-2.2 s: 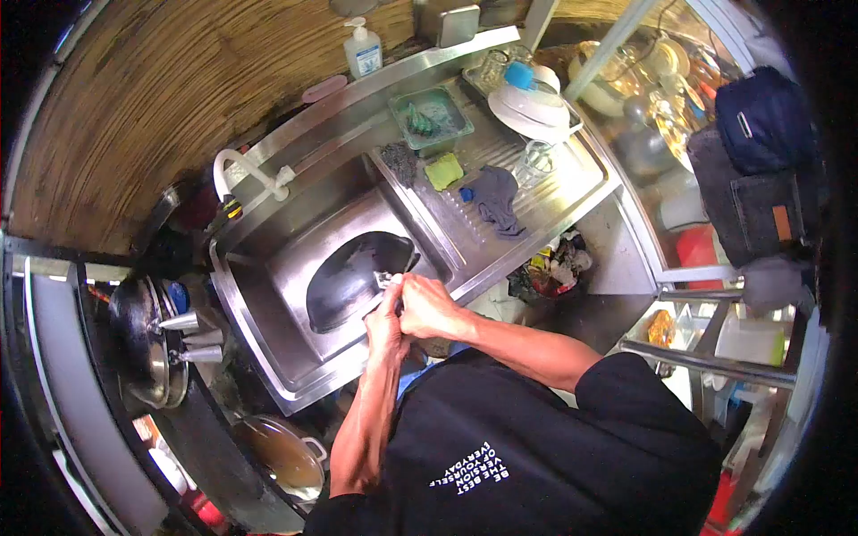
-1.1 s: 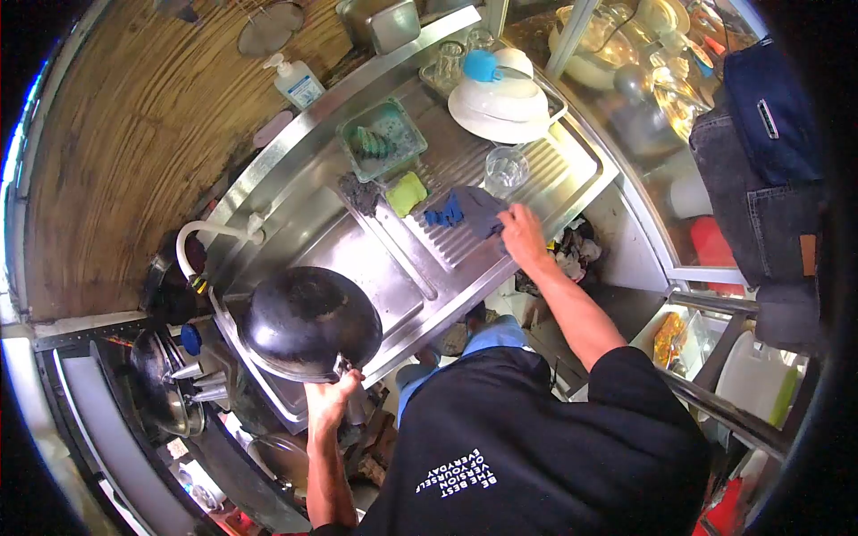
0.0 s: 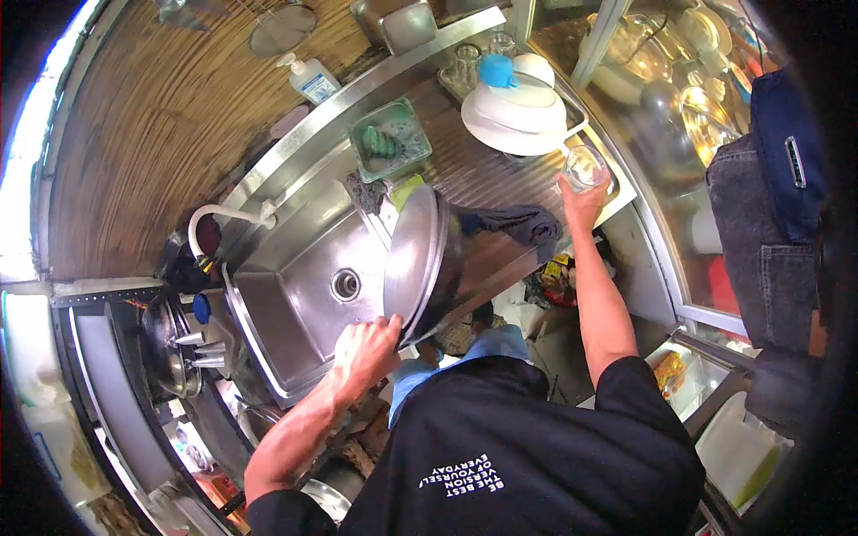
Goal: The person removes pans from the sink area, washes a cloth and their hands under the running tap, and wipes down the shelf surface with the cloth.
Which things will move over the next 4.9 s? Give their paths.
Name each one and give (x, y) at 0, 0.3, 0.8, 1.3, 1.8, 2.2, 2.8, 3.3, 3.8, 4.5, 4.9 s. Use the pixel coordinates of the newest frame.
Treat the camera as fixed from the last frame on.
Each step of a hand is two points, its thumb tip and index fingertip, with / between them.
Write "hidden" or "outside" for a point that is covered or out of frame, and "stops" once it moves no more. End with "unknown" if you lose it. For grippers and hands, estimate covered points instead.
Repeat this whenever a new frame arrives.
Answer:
stack of small woks: (422, 264) (432, 263) (446, 237) (490, 209) (452, 244) stops
large black-bottomed wok: (160, 338) (160, 338) (160, 338) (160, 338) (160, 338) (160, 338) (170, 353) (167, 356) (167, 353) (160, 359) (165, 364)
pair of nested large woks: (184, 366) (184, 366) (184, 366) (184, 366) (184, 366) (184, 366) (197, 375) (187, 382) (193, 383) (187, 402) (192, 413)
grey and blue cloth: (520, 225) (513, 221) (527, 197) hidden hidden hidden hidden hidden hidden hidden hidden
left hand: (393, 354)/(391, 328) (392, 330)/(394, 320) (403, 306)/(396, 296) (445, 285)/(430, 272) (325, 324)/(320, 311) (223, 372)/(222, 374) (212, 348)/(215, 344) (201, 357)/(207, 354) (203, 357)/(201, 349) (213, 374)/(205, 371) (230, 392)/(224, 389)
right hand: (561, 175)/(604, 167) (524, 232)/(541, 205) (538, 200)/(552, 187) (553, 201)/(566, 187) (471, 206)/(490, 178) (206, 366)/(189, 343) (193, 358)/(194, 341) (202, 354)/(202, 339) (189, 354)/(192, 340) (187, 352)/(191, 345) (204, 356)/(207, 350)

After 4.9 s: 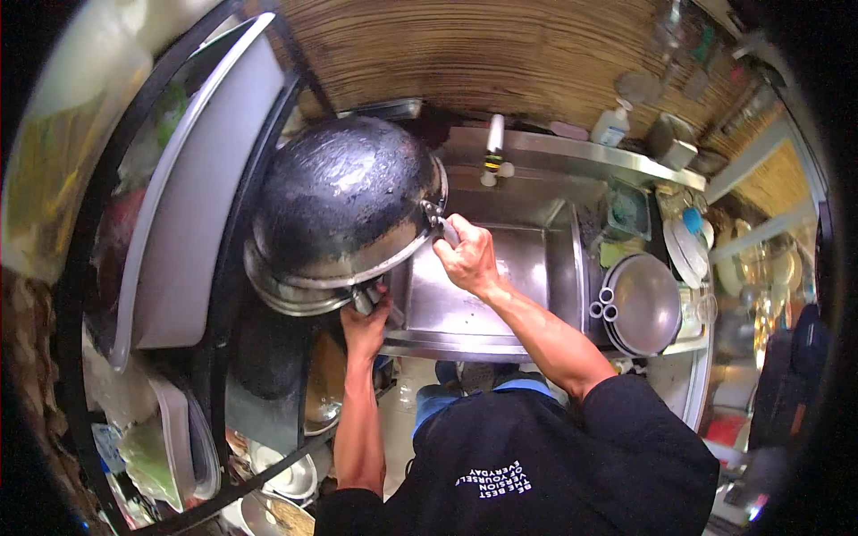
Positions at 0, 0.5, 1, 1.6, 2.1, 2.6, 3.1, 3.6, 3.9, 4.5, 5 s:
large black-bottomed wok: (349, 201) (464, 242) (697, 268) (696, 330) (686, 324) (679, 349) (675, 362) (663, 367) (654, 361) (619, 334) hidden
pair of nested large woks: (303, 287) (318, 282) (442, 294) (612, 246) (690, 245) (705, 302) (686, 311) (691, 313) (695, 306) (677, 303) (676, 301)
left hand: (389, 300)/(381, 290) (402, 345)/(388, 323) (470, 386)/(466, 379) (570, 384)/(571, 370) (609, 341)/(628, 318) (664, 299)/(666, 291) (642, 325)/(647, 306) (652, 365)/(664, 335) (659, 362)/(667, 320) (635, 319)/(647, 298) (651, 327)/(653, 290)
right hand: (439, 240)/(448, 238) (549, 306)/(554, 300) (670, 385)/(665, 393) (672, 385)/(671, 395) (665, 374)/(665, 382) (672, 371)/(671, 379) (667, 362)/(664, 365) (657, 367)/(644, 368) (665, 372)/(647, 367) (629, 344)/(616, 352) (676, 350)/(684, 343)

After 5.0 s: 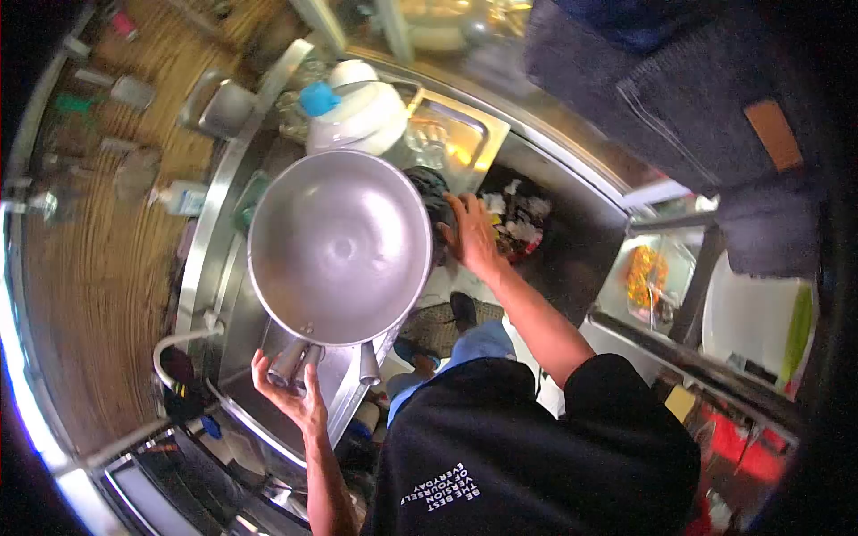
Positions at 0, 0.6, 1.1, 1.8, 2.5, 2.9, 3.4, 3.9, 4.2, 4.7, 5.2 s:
pair of nested large woks: (341, 248) (236, 328) stops
grey and blue cloth: (432, 196) (452, 194) (163, 413) (238, 397) (212, 370) (221, 368) (220, 381) (217, 370) (208, 388) (212, 380) (219, 373)
left hand: (310, 366)/(263, 358) (241, 402)/(245, 391) (184, 418)/(186, 400) (234, 384)/(238, 383) (218, 364)/(208, 367) (210, 361)/(220, 356) (214, 376)/(218, 360) (212, 364)/(216, 363) (206, 379)/(206, 367) (200, 380)/(198, 370) (203, 366)/(211, 363)
right hand: (442, 231)/(446, 206) (495, 153)/(471, 146) (160, 406)/(160, 396) (214, 308)/(221, 306) (213, 352)/(217, 358) (211, 366)/(217, 353) (214, 371)/(219, 364) (208, 356)/(211, 363) (205, 382)/(210, 372) (208, 363)/(217, 361) (206, 351)/(213, 357)

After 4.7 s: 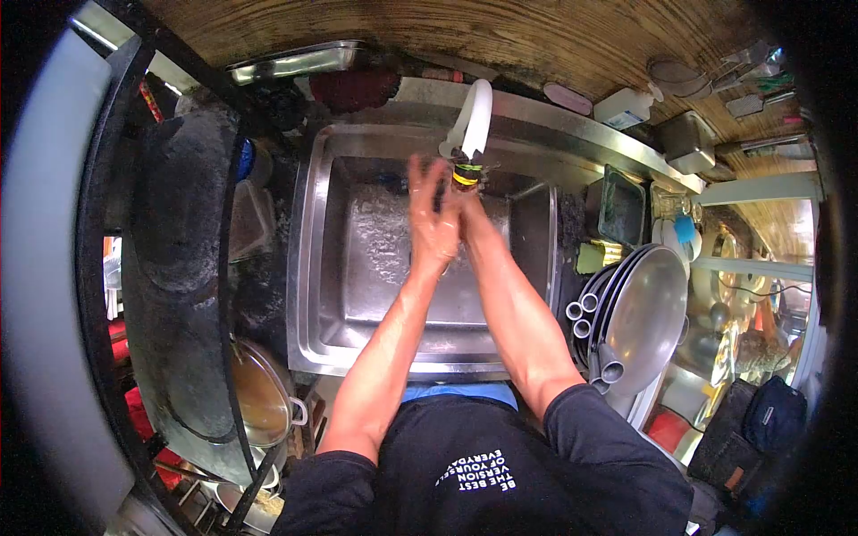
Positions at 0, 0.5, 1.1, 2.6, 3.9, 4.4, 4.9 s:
grey and blue cloth: (449, 204) (459, 210) (423, 195) (428, 305) (383, 346) (379, 376) (367, 381)
left hand: (447, 184)/(445, 167) (446, 170)/(451, 181) (429, 169)/(449, 163) (423, 301)/(419, 295) (389, 343)/(377, 334) (347, 370)/(358, 349) (357, 378)/(345, 363)
right hand: (438, 169)/(430, 174) (461, 165)/(441, 171) (421, 182)/(435, 170) (427, 310)/(427, 299) (485, 111)/(474, 130) (481, 124)/(472, 124) (449, 199)/(442, 199)

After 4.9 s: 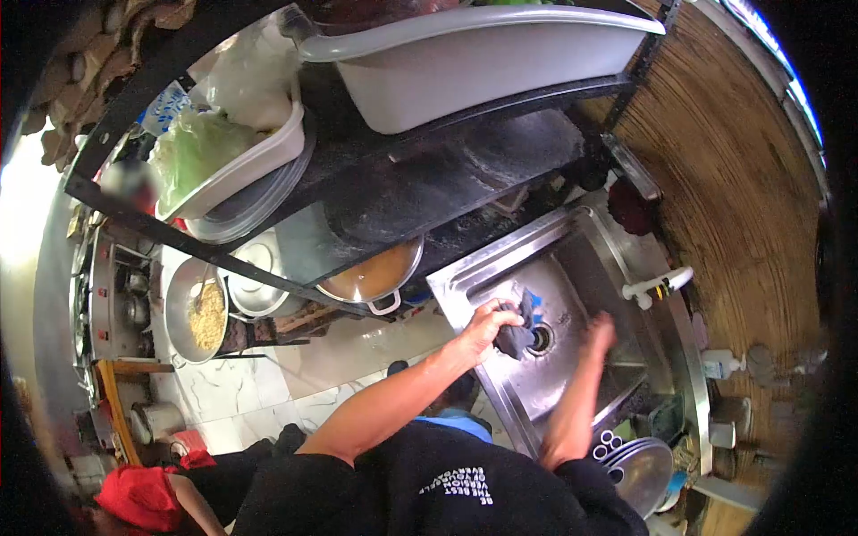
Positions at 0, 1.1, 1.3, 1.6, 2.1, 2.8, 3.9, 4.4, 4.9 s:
grey and blue cloth: (516, 330) (403, 221) (396, 216) (405, 230) (263, 231) (341, 152) (284, 221) (296, 205) (357, 210)
left hand: (519, 320)/(518, 308) (374, 184)/(392, 182) (359, 187)/(359, 171) (334, 291)/(330, 273) (253, 272)/(216, 251) (273, 255)/(253, 256) (274, 261)/(252, 251) (280, 264)/(257, 254) (275, 257)/(258, 251)
right hand: (605, 314)/(598, 312) (411, 163)/(434, 177) (413, 151)/(418, 133) (384, 215)/(396, 200) (283, 253)/(270, 230) (325, 147)/(335, 125) (299, 251)/(287, 228) (281, 191)/(275, 168) (454, 169)/(461, 155)

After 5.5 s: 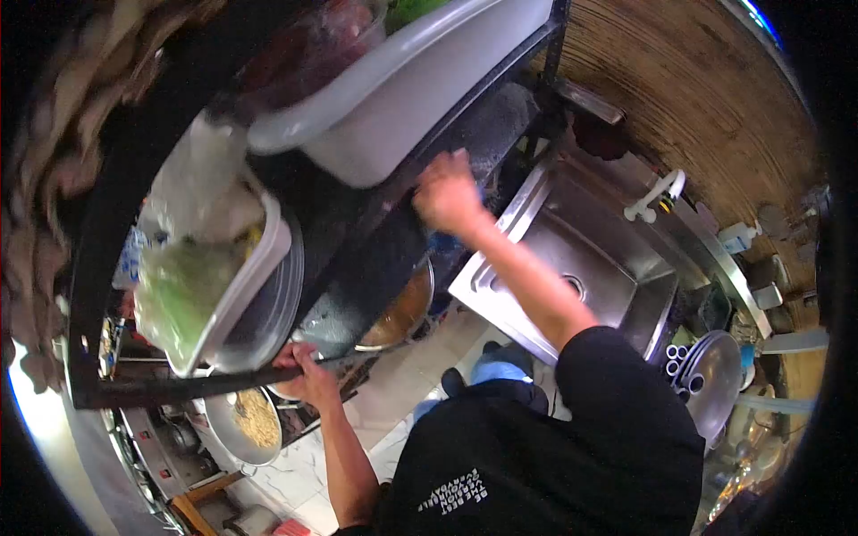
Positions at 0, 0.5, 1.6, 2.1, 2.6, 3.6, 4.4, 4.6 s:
grey and blue cloth: (444, 233) (454, 222) (393, 205) (465, 112) (341, 284) (499, 138) (497, 123) (482, 154)
left hand: (297, 344)/(293, 362) (298, 348)/(300, 352) (304, 351)/(310, 352) (294, 357)/(296, 358) stops
right hand: (421, 198)/(424, 170) (398, 221)/(400, 192) (349, 208)/(343, 184) (430, 89)/(436, 78) (307, 297)/(295, 278) (500, 99)/(521, 86) (485, 89)/(507, 73) (432, 134)/(445, 114)

